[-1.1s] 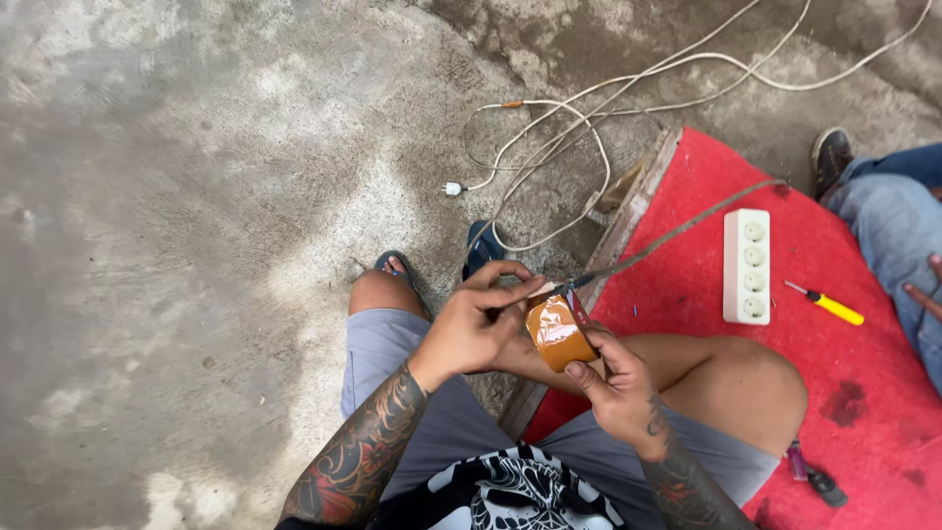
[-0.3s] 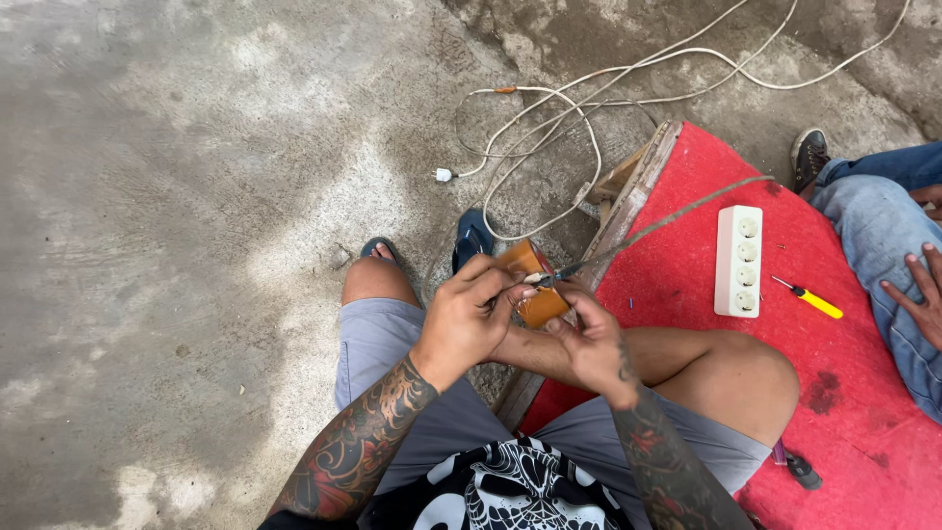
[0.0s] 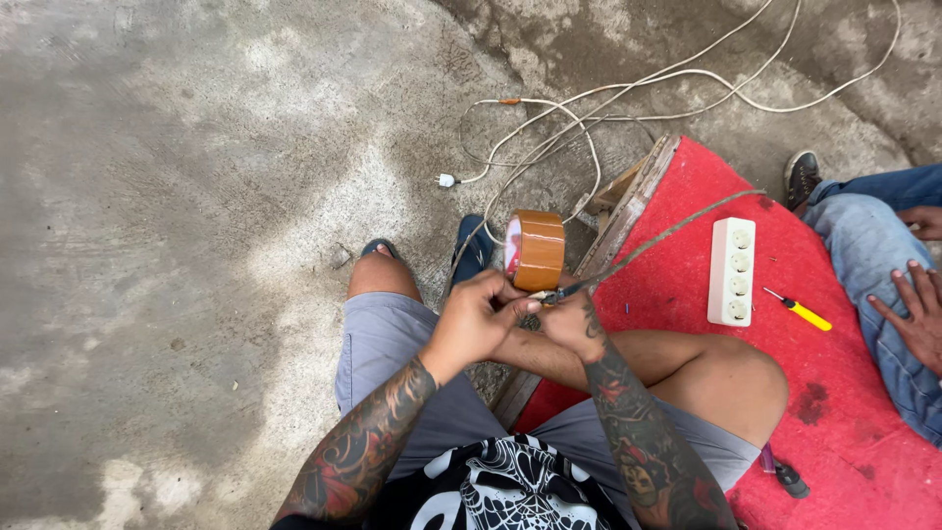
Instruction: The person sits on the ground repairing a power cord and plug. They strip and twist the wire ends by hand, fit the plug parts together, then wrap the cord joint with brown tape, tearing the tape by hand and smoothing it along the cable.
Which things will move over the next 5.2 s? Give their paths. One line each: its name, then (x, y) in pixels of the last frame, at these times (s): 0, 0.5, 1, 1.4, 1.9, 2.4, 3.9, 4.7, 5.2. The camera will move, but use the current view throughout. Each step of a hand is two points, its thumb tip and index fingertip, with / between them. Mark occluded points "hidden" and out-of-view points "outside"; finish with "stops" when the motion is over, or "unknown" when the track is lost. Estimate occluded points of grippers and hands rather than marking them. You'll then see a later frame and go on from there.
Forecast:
roll of brown tape: (536, 250) (540, 246) (522, 290) (506, 287) (482, 267) (488, 269) (521, 354) (492, 286) (489, 285)
spliced grey and white power cord: (551, 296) (564, 278) (542, 318) (524, 309) (507, 295) (499, 299) (520, 336) (508, 306) (504, 305)
left hand: (536, 303)/(517, 296) (569, 277)/(558, 263) (561, 315)/(536, 304) (541, 303)/(529, 290) (510, 293)/(496, 287) (506, 312)/(484, 289) (500, 349)/(496, 343) (496, 325)/(494, 320) (496, 301)/(499, 334)
right hand: (520, 291)/(515, 268) (534, 280)/(528, 246) (576, 241)/(582, 228) (475, 225)/(507, 225) (621, 168)/(597, 164) (470, 225)/(483, 224) (527, 366)/(521, 364) (510, 317)/(509, 299) (501, 309)/(498, 290)

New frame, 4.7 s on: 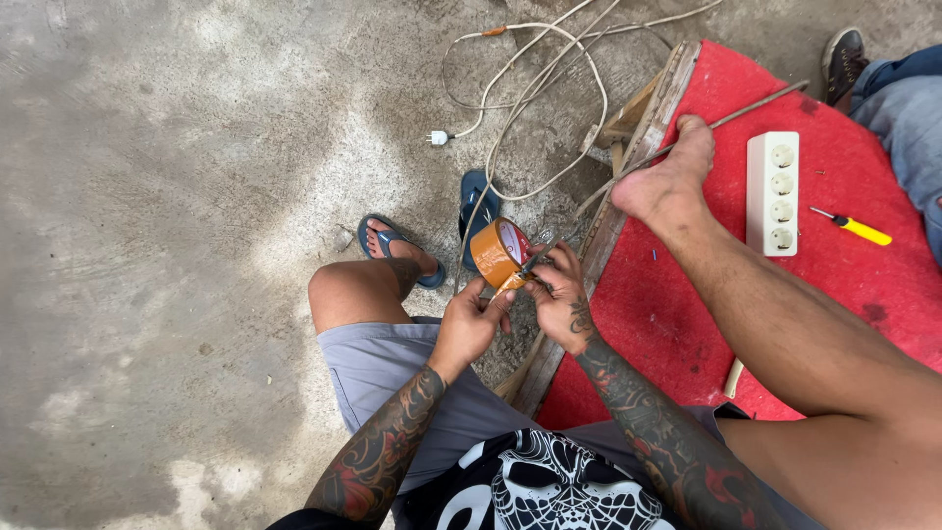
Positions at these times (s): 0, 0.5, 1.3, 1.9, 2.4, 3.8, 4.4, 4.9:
roll of brown tape: (500, 253) (496, 255) (506, 280) (472, 254) (499, 271) (529, 296) (502, 254) (543, 306)
spliced grey and white power cord: (521, 272) (516, 274) (532, 298) (505, 274) (504, 296) (539, 306) (526, 284) (539, 310)
left hand: (511, 296)/(508, 289) (506, 272)/(515, 307) (527, 284)/(523, 312) (493, 280)/(500, 290) (508, 295)/(518, 301) (527, 307)/(525, 320) (510, 287)/(519, 294) (534, 306)/(546, 310)
right hand: (525, 283)/(520, 265) (514, 278)/(507, 259) (512, 293)/(504, 284) (490, 269)/(480, 251) (524, 247)/(539, 253) (539, 316)/(534, 304) (512, 288)/(507, 270) (484, 240)/(530, 260)

